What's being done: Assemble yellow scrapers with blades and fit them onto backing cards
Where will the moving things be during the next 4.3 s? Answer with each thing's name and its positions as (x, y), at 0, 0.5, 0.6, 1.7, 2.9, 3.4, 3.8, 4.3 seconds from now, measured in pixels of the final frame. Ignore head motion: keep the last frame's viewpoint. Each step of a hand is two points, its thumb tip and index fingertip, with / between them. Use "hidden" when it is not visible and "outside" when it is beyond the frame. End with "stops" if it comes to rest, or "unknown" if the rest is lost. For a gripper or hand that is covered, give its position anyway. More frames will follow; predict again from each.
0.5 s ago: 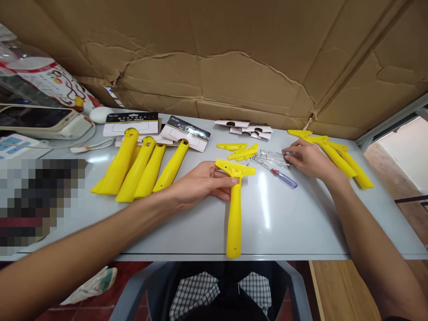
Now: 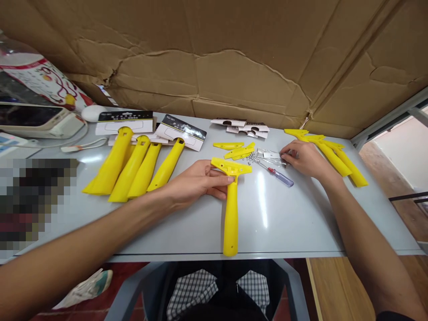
yellow scraper handle: (231, 203) (232, 202) (232, 202) (237, 211) (239, 212) (239, 213) stops
metal scraper blade: hidden (271, 156) (270, 155) (244, 167) (240, 163) (236, 168) stops
left hand: (240, 181)/(239, 179) (241, 183)/(240, 178) (241, 183)/(239, 178) (246, 188)/(243, 186) (247, 188)/(244, 184) (247, 189)/(245, 182) (247, 192)/(247, 183) (241, 172)/(240, 183)
right hand: (283, 156)/(281, 157) (283, 157)/(283, 159) (284, 156)/(284, 158) (258, 171)/(250, 163) (251, 167)/(257, 165) (249, 168)/(252, 167) (243, 173)/(248, 173) (242, 174)/(249, 173)

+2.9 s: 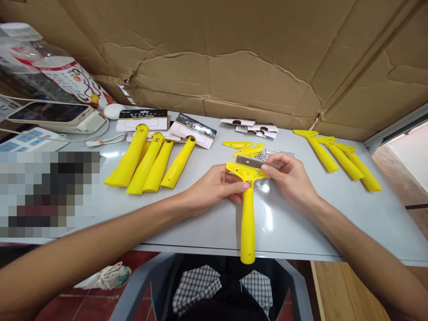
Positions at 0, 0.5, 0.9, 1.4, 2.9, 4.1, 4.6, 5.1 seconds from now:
metal scraper blade: (249, 162) (245, 167) (242, 167) (244, 167) (249, 170) stops
yellow scraper handle: (342, 158) (342, 158) (342, 158) (342, 158) (334, 150) (310, 153) stops
yellow scraper handle: (363, 169) (363, 169) (363, 169) (363, 169) (346, 169) (327, 165) stops
left hand: (256, 186)/(253, 182) (257, 188)/(253, 181) (256, 191)/(255, 182) (251, 171)/(248, 182) (243, 169)/(243, 175) (242, 168)/(241, 161) (243, 165)/(243, 163) (242, 166)/(242, 172)
right hand: (260, 166)/(266, 165) (258, 167)/(261, 166) (252, 172)/(257, 172) (252, 172)/(258, 172) (325, 144)/(334, 145) (259, 173)/(264, 175) (259, 176)/(265, 177) (258, 175)/(263, 179)

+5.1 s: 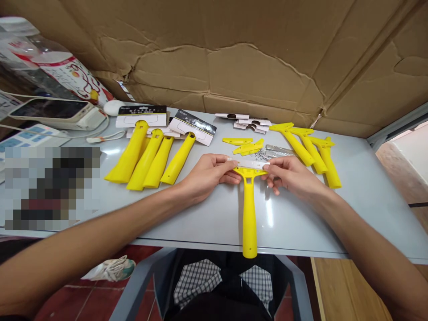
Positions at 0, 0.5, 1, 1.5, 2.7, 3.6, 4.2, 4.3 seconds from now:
yellow scraper handle: (249, 205) (250, 207) (251, 207) (247, 205) (252, 204) (257, 196) stops
metal scraper blade: (249, 164) (250, 166) (250, 165) (249, 166) (249, 166) (263, 159) (258, 159) (258, 159)
yellow clamp plate: (237, 141) (237, 141) (237, 141) (237, 141) hidden (256, 164) stops
left hand: (242, 162)/(242, 169) (242, 164)/(242, 170) (240, 162)/(240, 166) (237, 163)/(236, 150) unknown
right hand: (257, 171)/(262, 175) (258, 172)/(261, 173) (260, 169)/(261, 174) (259, 171)/(260, 174) (259, 172)/(263, 176) (264, 168)/(268, 170) stops

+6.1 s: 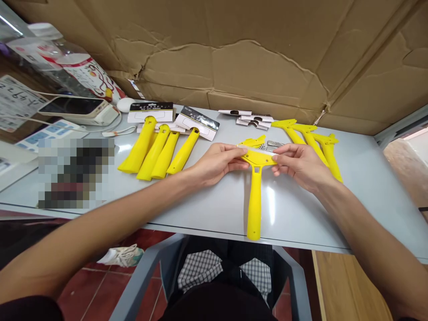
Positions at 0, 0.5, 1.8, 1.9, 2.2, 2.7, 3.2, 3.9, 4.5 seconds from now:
yellow scraper handle: (255, 189) (247, 193) (246, 192) (247, 192) (247, 192) (248, 192) (252, 198) stops
metal scraper blade: (257, 151) (251, 156) (248, 154) (249, 154) (249, 154) (249, 154) (241, 157) stops
yellow clamp plate: (257, 158) (250, 162) (248, 160) (248, 160) (249, 161) (249, 160) (247, 166) stops
left hand: (249, 150)/(253, 155) (243, 157)/(243, 161) (241, 156)/(241, 160) (241, 156)/(241, 160) (242, 155)/(240, 160) (242, 156)/(242, 160) (250, 160)/(248, 165) stops
right hand: (268, 159)/(274, 154) (279, 150)/(281, 153) (273, 155)/(268, 160) (273, 156)/(268, 160) (275, 156)/(269, 160) (275, 157)/(270, 155) (250, 162)/(248, 164) (259, 161)/(242, 163) (258, 163)/(242, 163)

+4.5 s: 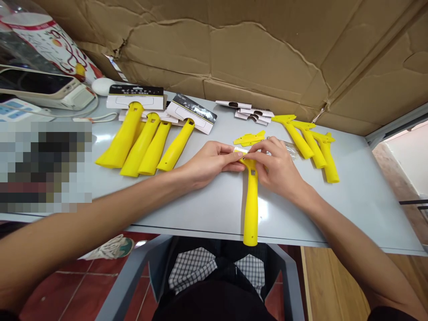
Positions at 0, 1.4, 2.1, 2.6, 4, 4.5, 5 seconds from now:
yellow scraper handle: (251, 194) (250, 189) (240, 175) (234, 168) (221, 171) (221, 173) (222, 175)
metal scraper blade: (241, 151) (250, 148) (258, 139) (256, 142) (252, 136) stops
yellow clamp plate: (248, 161) (252, 156) (255, 145) (252, 147) (248, 143) (249, 145) (247, 147)
small silver screw: hidden hidden hidden hidden hidden (274, 145) (260, 158)
left hand: (252, 154)/(248, 161) (245, 149)/(246, 155) (254, 178)/(247, 133) (242, 167)/(247, 143) (241, 162)/(231, 168) (242, 164)/(233, 170) (244, 170)/(235, 174)
right hand: (259, 159)/(242, 159) (264, 154)/(262, 155) (260, 151)/(267, 153) (255, 158)/(261, 157) (275, 153)/(268, 156) (276, 147)/(273, 148) (260, 162)/(259, 160)

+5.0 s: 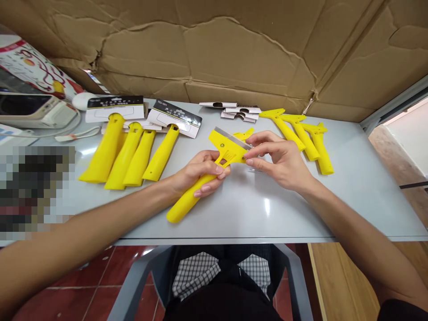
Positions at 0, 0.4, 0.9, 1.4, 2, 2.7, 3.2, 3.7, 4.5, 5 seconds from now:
small purple-handled screwdriver: (271, 173) (271, 173) (271, 173) (271, 173) (271, 173) (271, 173) (271, 173) (272, 174) (266, 161) (265, 160)
small silver screw: (244, 157) (243, 158) (244, 157) (243, 159) (243, 159) (246, 163) (245, 159) (238, 151) stops
left hand: (228, 171)/(220, 176) (228, 173)/(221, 176) (230, 173)/(221, 176) (229, 173)/(221, 177) (229, 172)/(220, 176) (230, 175)/(222, 179) (231, 173)/(221, 177) (230, 162)/(220, 167) stops
right hand: (244, 162)/(243, 160) (242, 162)/(241, 160) (245, 157)/(243, 159) (240, 160)/(245, 154) (250, 153)/(248, 152) (246, 157)/(236, 151) (254, 151)/(245, 144) (280, 179)/(274, 178) (272, 168)/(266, 166) (271, 167)/(265, 165)

